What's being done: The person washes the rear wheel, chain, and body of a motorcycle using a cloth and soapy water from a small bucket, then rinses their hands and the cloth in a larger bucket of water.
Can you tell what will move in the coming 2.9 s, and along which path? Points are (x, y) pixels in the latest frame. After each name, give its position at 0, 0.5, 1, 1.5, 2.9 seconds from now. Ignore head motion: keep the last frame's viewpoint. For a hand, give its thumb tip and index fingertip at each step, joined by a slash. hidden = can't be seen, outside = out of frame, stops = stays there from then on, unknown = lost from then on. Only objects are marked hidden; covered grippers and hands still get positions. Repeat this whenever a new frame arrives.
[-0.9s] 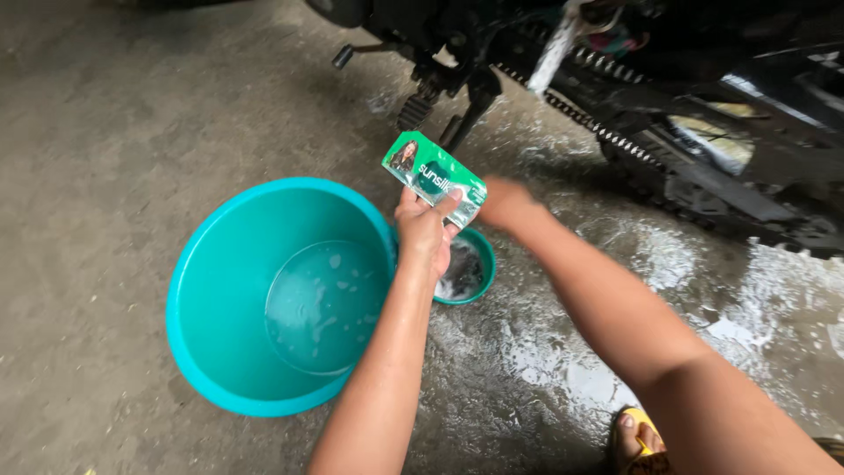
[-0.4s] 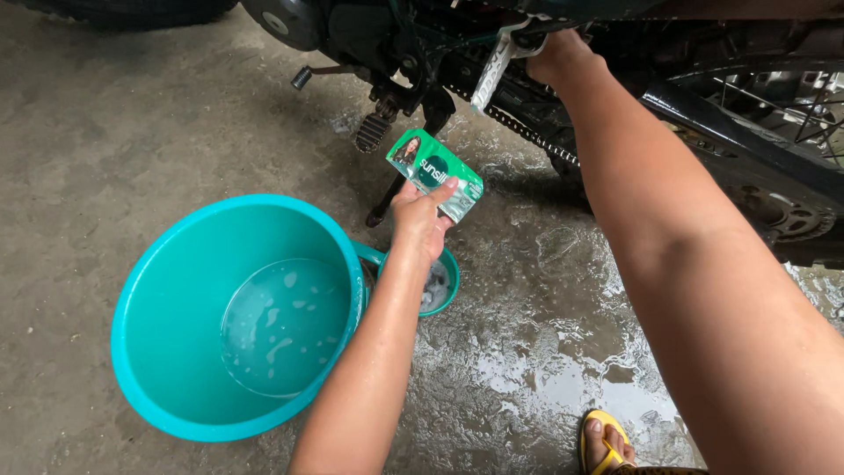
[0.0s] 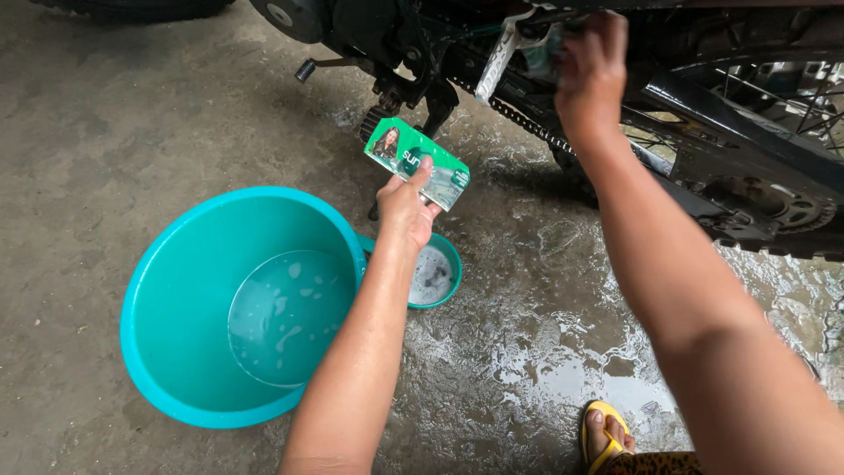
green Sunsilk shampoo sachet: (417, 162) (426, 141) (425, 132) (390, 124) (352, 121)
dark patterned wash cloth: (547, 53) (476, 190) (466, 164) (435, 163) (431, 173)
left hand: (428, 164)/(423, 155) (457, 172)/(431, 141) (453, 168)/(437, 141) (426, 160)/(412, 141) (354, 136)/(355, 125)
right hand: (576, 60)/(572, 42) (539, 165)/(479, 165) (489, 124)/(452, 129) (472, 111)/(419, 127) (469, 131)/(422, 141)

